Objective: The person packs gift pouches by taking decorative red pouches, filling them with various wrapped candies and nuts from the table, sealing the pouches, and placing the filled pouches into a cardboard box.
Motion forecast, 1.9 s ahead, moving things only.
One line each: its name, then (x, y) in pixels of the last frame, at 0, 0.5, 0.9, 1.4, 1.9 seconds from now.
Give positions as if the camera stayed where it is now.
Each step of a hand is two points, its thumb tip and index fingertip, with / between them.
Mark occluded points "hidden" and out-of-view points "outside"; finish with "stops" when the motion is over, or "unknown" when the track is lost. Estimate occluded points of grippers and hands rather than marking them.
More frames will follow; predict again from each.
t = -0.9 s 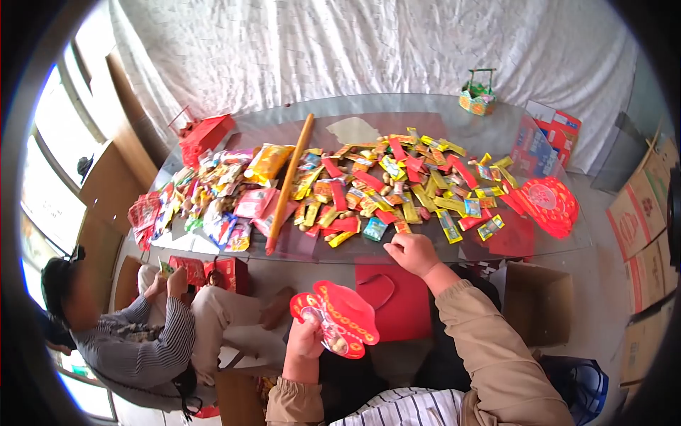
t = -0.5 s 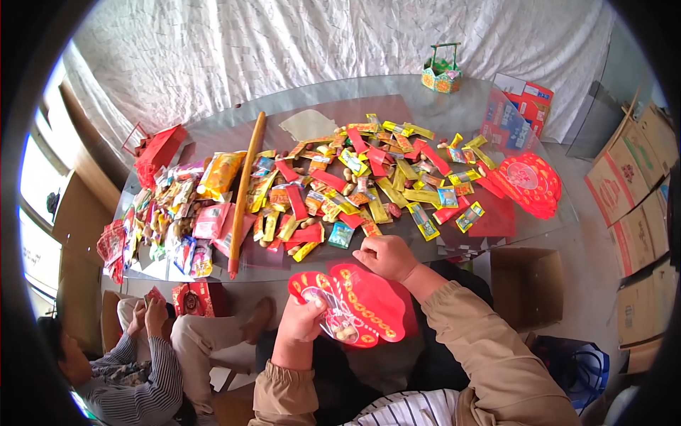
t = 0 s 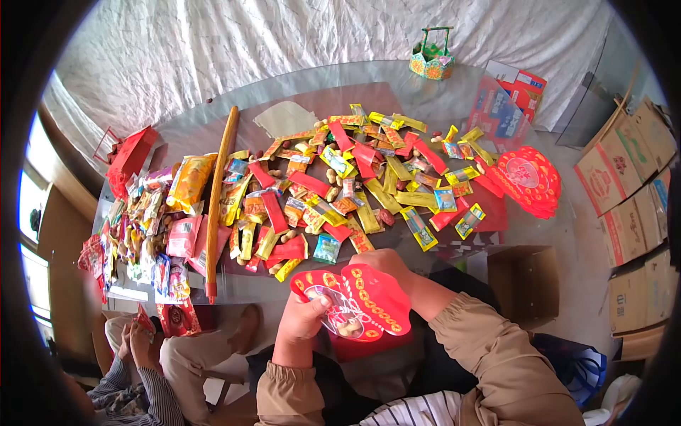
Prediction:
red decorative gift pouch: (353, 302) (351, 263) (343, 240) (350, 245) (340, 248)
red wrapped candy packet: (367, 154) (364, 147) (407, 155) (396, 167) hidden
left hand: (326, 298)/(330, 280) (322, 257)/(327, 243) (315, 237)/(316, 223) (324, 245)/(323, 230) (314, 253)/(314, 238)
right hand: (351, 278)/(356, 273) (355, 187)/(365, 158) (402, 156)/(411, 145) (396, 169)/(397, 145) (366, 243)/(347, 236)

